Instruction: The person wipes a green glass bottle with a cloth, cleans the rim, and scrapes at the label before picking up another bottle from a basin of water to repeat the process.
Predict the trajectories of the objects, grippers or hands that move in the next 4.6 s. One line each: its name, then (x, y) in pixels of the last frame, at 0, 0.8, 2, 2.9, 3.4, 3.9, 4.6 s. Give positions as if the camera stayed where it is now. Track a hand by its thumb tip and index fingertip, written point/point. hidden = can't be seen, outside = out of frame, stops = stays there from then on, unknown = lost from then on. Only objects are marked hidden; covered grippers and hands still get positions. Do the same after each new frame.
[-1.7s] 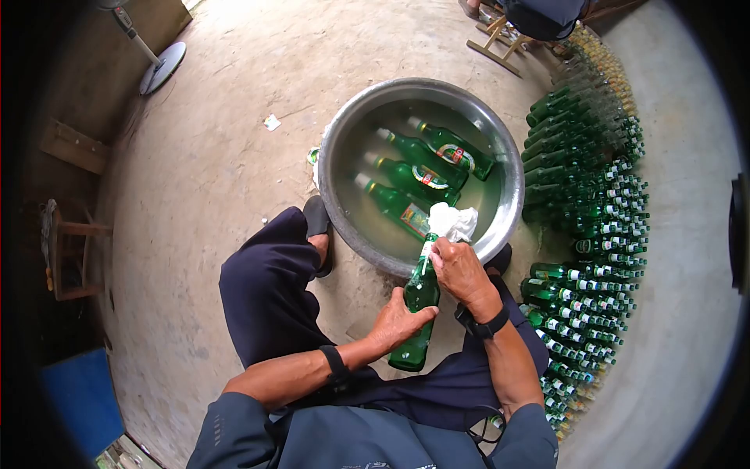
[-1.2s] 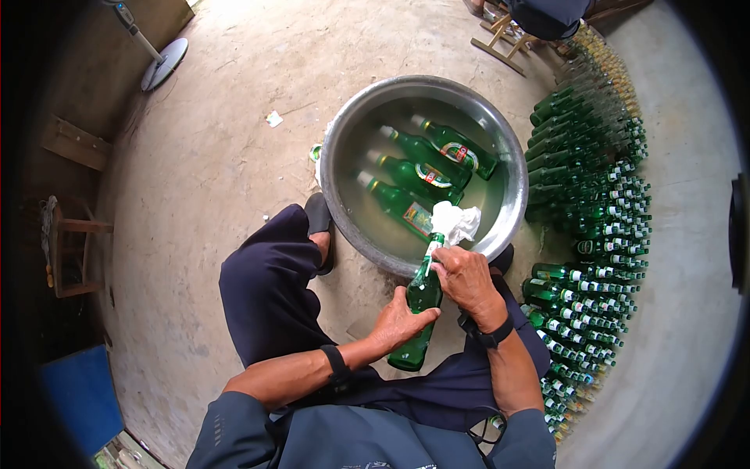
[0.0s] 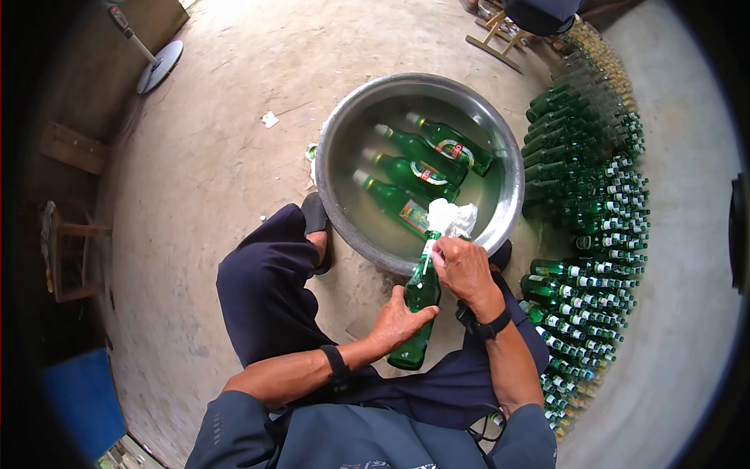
green glass bottle with worn label: (417, 307) (416, 304) (425, 301) (430, 308) (427, 317) (430, 325) (430, 324)
white cloth: (451, 218) (448, 217) (437, 227) (441, 230) (450, 238) stops
left hand: (435, 305)/(408, 296) (431, 300)/(408, 297) (441, 291)/(425, 279) (448, 300)/(428, 283) (445, 314)/(432, 294) (442, 319)/(437, 305) (446, 318)/(437, 302)
right hand: (436, 249)/(444, 248) (440, 231)/(458, 204) (434, 234)/(435, 209) (444, 219)/(436, 215) (442, 246)/(445, 216) (452, 232)/(444, 230) (447, 239)/(444, 225)

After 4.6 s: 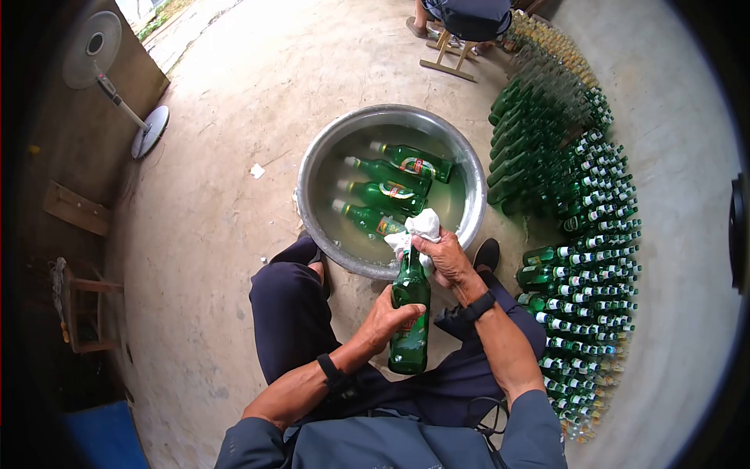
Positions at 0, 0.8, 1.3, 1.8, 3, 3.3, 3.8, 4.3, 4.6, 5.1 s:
right hand: (411, 236)/(408, 227) (414, 253)/(408, 220) (417, 229)/(413, 222) (418, 239)/(414, 224) (417, 232)/(412, 229) (415, 247)/(408, 230) (417, 233)/(412, 230) (410, 236)/(406, 230) stops

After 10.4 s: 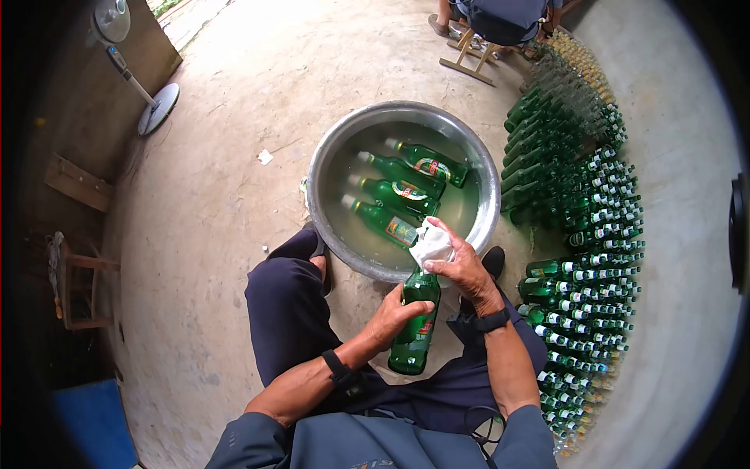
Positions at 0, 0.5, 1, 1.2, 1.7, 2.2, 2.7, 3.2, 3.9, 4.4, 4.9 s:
white cloth: (431, 245) (433, 240) (432, 245) (431, 247) (433, 240) (425, 245) (428, 242) (428, 249) (420, 248) (430, 242) (450, 223)
left hand: (429, 301)/(426, 288) (434, 307)/(422, 287) (428, 302)/(425, 287) (430, 306)/(421, 293) (426, 300)/(424, 289) (419, 294)/(423, 287) (422, 298)/(424, 297) (421, 304)/(422, 301) (423, 300)/(414, 293) (426, 299)/(419, 295) (417, 289)/(416, 284)
right hand: (427, 257)/(428, 217) (424, 241)/(424, 228) (427, 254)/(429, 224) (421, 256)/(426, 229) (428, 239)/(425, 231) (419, 256)/(420, 233) (421, 243)/(419, 237) (416, 251)/(417, 241) (411, 262)/(417, 231) (420, 242)/(422, 234) (437, 228)/(455, 206)

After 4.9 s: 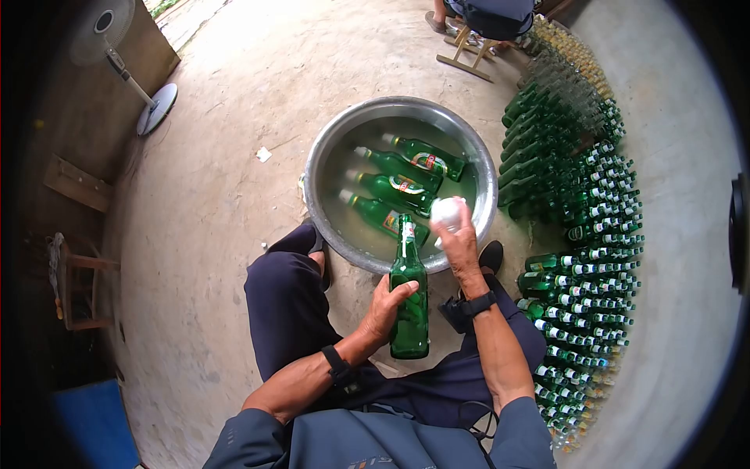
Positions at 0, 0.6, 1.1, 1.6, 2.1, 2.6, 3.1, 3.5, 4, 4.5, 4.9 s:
green glass bottle with worn label: (408, 295) (411, 291) (413, 296) (419, 293) (420, 298) stops
white cloth: (446, 215) (427, 227) stops
left hand: (414, 281)/(414, 276) (413, 278)/(415, 274) (417, 283)/(417, 276) (422, 283)/(422, 279) (420, 283)/(434, 281) (427, 284)/(435, 276) (420, 281)/(438, 286) stops
right hand: (434, 221)/(451, 199) (427, 245)/(432, 222) (432, 231)/(437, 227) (426, 230)/(436, 222) (437, 222)/(428, 213) (432, 218)/(428, 206) (444, 226)/(444, 206) (451, 240)/(456, 203) (456, 237)/(455, 206) (456, 237)/(451, 209) (455, 236)/(450, 210)

